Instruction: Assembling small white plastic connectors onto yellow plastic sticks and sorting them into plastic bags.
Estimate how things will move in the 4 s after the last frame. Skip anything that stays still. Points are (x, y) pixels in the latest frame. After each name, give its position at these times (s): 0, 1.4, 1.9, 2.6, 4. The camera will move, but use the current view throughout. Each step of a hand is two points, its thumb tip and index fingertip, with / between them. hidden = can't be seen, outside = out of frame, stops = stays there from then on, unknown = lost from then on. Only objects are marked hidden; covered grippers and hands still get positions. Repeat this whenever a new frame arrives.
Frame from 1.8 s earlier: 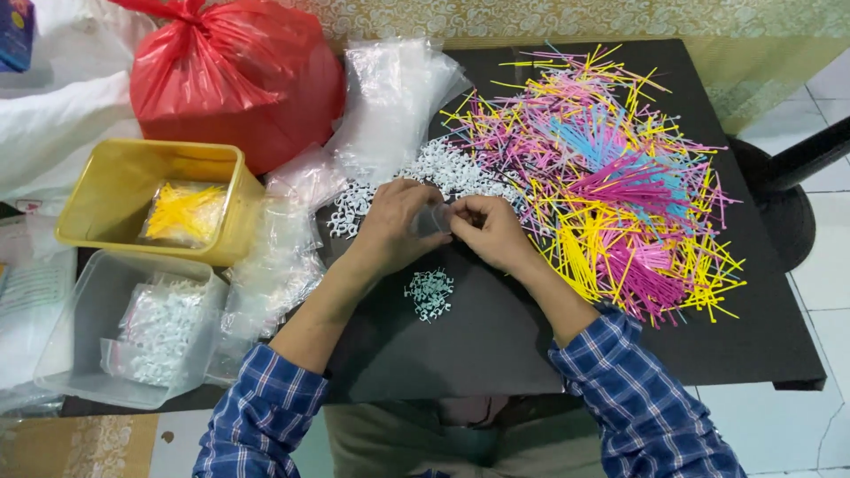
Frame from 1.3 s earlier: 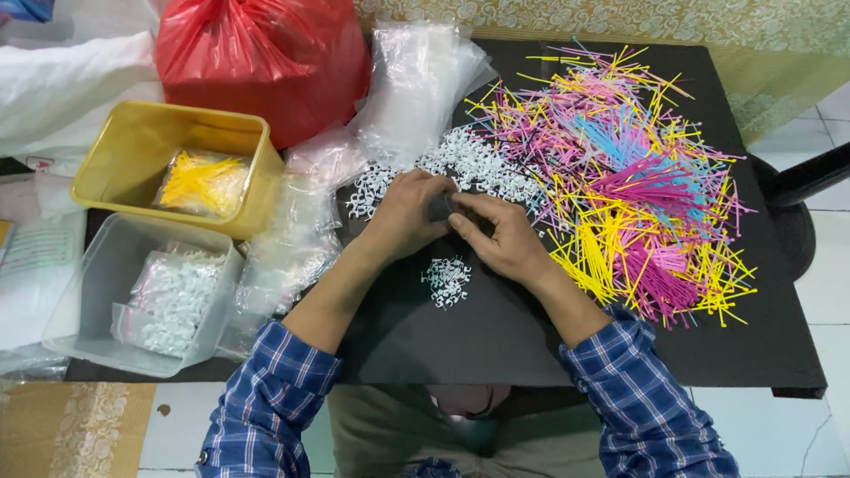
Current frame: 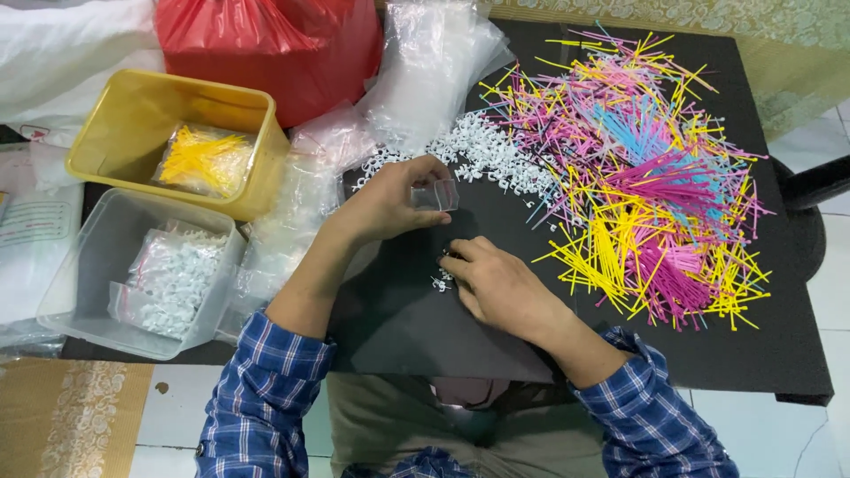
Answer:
small clear plastic bag: (436, 197) (456, 214) (452, 215) (446, 202) (446, 205)
small bunch of white plastic connectors: (446, 272) (457, 281) (452, 283) (459, 260) (453, 268)
left hand: (448, 223)/(447, 183) (470, 240)/(471, 200) (469, 239)/(468, 202) (463, 228)/(454, 189) (463, 230)/(458, 190)
right hand: (460, 282)/(445, 269) (473, 214)/(468, 195) (472, 214)/(459, 204) (458, 266)/(459, 266) (469, 262)/(460, 266)

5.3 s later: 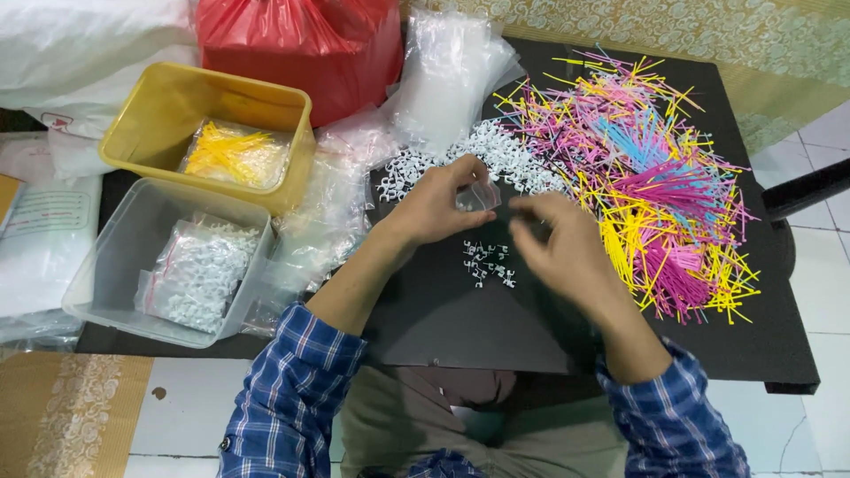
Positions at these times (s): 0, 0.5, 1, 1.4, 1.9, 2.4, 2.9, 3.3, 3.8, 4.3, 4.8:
small bunch of white plastic connectors: (487, 264) (480, 254) (486, 254) (495, 267) (506, 272) (503, 274) (478, 252) (476, 260) (493, 280) (493, 280) (481, 274)
right hand: (513, 224)/(509, 208) (475, 261)/(475, 262) (502, 269)/(481, 265) (498, 256)/(484, 251) (508, 200)/(494, 187) (515, 298)/(512, 258) (477, 284)/(457, 250) (487, 265)/(482, 273) (521, 214)/(509, 202) (512, 194)/(497, 183) (479, 269)/(475, 267)

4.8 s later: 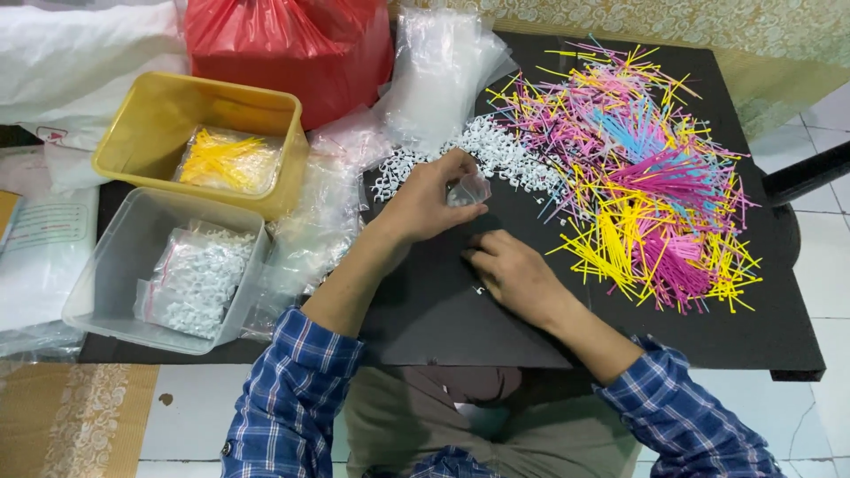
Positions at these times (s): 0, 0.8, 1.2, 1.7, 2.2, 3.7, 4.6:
small clear plastic bag: (467, 191) (471, 193) (471, 196) (478, 201) (477, 210) (480, 206) (462, 216)
small bunch of white plastic connectors: (477, 271) (489, 271) (491, 269) (508, 222) (480, 209) (475, 213) (470, 222)
left hand: (485, 209)/(476, 174) (486, 214)/(477, 176) (488, 219)/(479, 179) (492, 223)/(486, 184) (491, 227)/(490, 188) (499, 231)/(493, 192) (450, 200)/(450, 179)
right hand: (475, 266)/(471, 264) (511, 305)/(481, 279) (498, 273)/(484, 269) (511, 229)/(509, 213) (499, 208)/(485, 198) (523, 215)/(513, 207) (494, 204)/(487, 197)

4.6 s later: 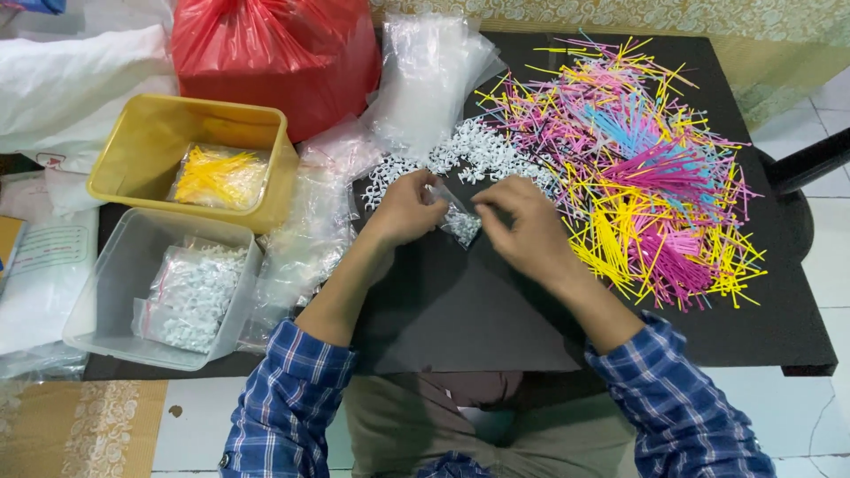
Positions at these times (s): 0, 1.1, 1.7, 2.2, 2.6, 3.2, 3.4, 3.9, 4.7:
small clear plastic bag: (456, 219) (470, 196) (267, 229) (189, 257) stops
small bunch of white plastic connectors: (460, 226) (472, 206) (257, 255) hidden hidden hidden hidden hidden hidden
left hand: (439, 205)/(439, 184) (452, 193)/(462, 184) (192, 244)/(188, 218) (162, 259)/(134, 215) (398, 221)/(395, 192) (456, 195)/(472, 160) (459, 203)/(471, 173) (457, 208)/(464, 183) (451, 206)/(458, 204)
right hand: (479, 208)/(472, 201) (482, 210)/(482, 192) (263, 256)/(261, 229) (364, 204)/(360, 186) (479, 189)/(479, 179) (485, 199)/(494, 158) (487, 199)/(481, 171) (485, 199)/(483, 171) (490, 200)/(481, 186)

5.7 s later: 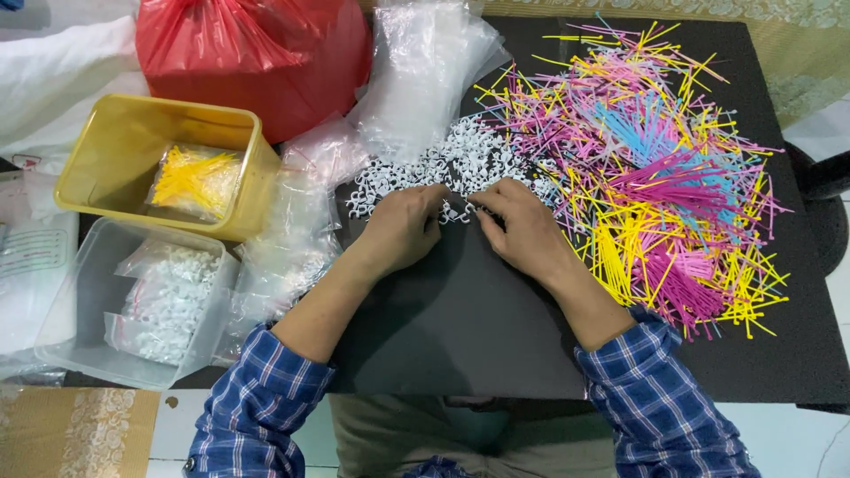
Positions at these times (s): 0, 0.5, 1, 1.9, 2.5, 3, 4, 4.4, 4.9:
small bunch of white plastic connectors: (456, 214) (456, 227) (458, 231) (459, 241) (461, 246) (459, 247) (451, 262) stops
left hand: (428, 224)/(445, 204) (437, 231)/(448, 218) (438, 234)/(447, 225) (444, 239)/(461, 226) (449, 246)/(465, 230) (445, 242)/(457, 230) (434, 248)/(449, 237) (428, 250)/(435, 241) (430, 265)/(434, 256)
right hand: (480, 210)/(470, 200) (480, 214)/(472, 205) (478, 224)/(466, 212) (489, 215)/(484, 207) (491, 218)/(488, 214) (488, 229)/(491, 216) (469, 252)/(453, 249) (452, 255)/(446, 241) (449, 262)/(443, 250)

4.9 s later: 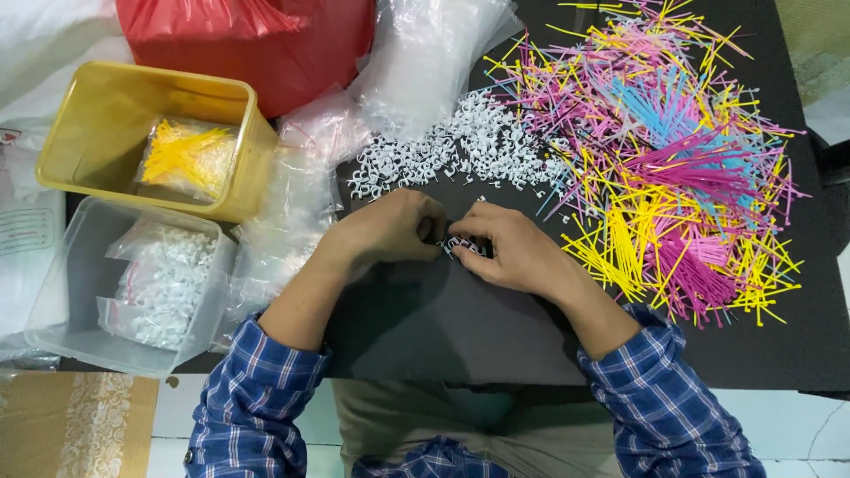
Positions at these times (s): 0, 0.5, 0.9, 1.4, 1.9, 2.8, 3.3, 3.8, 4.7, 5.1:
left hand: (436, 250)/(440, 241) (404, 187)/(408, 182) (425, 197)/(438, 190) (428, 196)/(442, 189) (430, 197)/(439, 190) (434, 211)/(438, 198) (434, 216)/(440, 208) (435, 209)/(442, 204) (425, 172)/(435, 161) (428, 167)/(443, 162)
right hand: (457, 248)/(450, 235) (463, 224)/(458, 216) (475, 205)/(473, 185) (484, 193)/(460, 184) (473, 211)/(455, 200) (473, 217)/(453, 205) (469, 210)/(465, 204) (454, 238)/(455, 236) (471, 168)/(469, 151) (478, 153)/(469, 152)

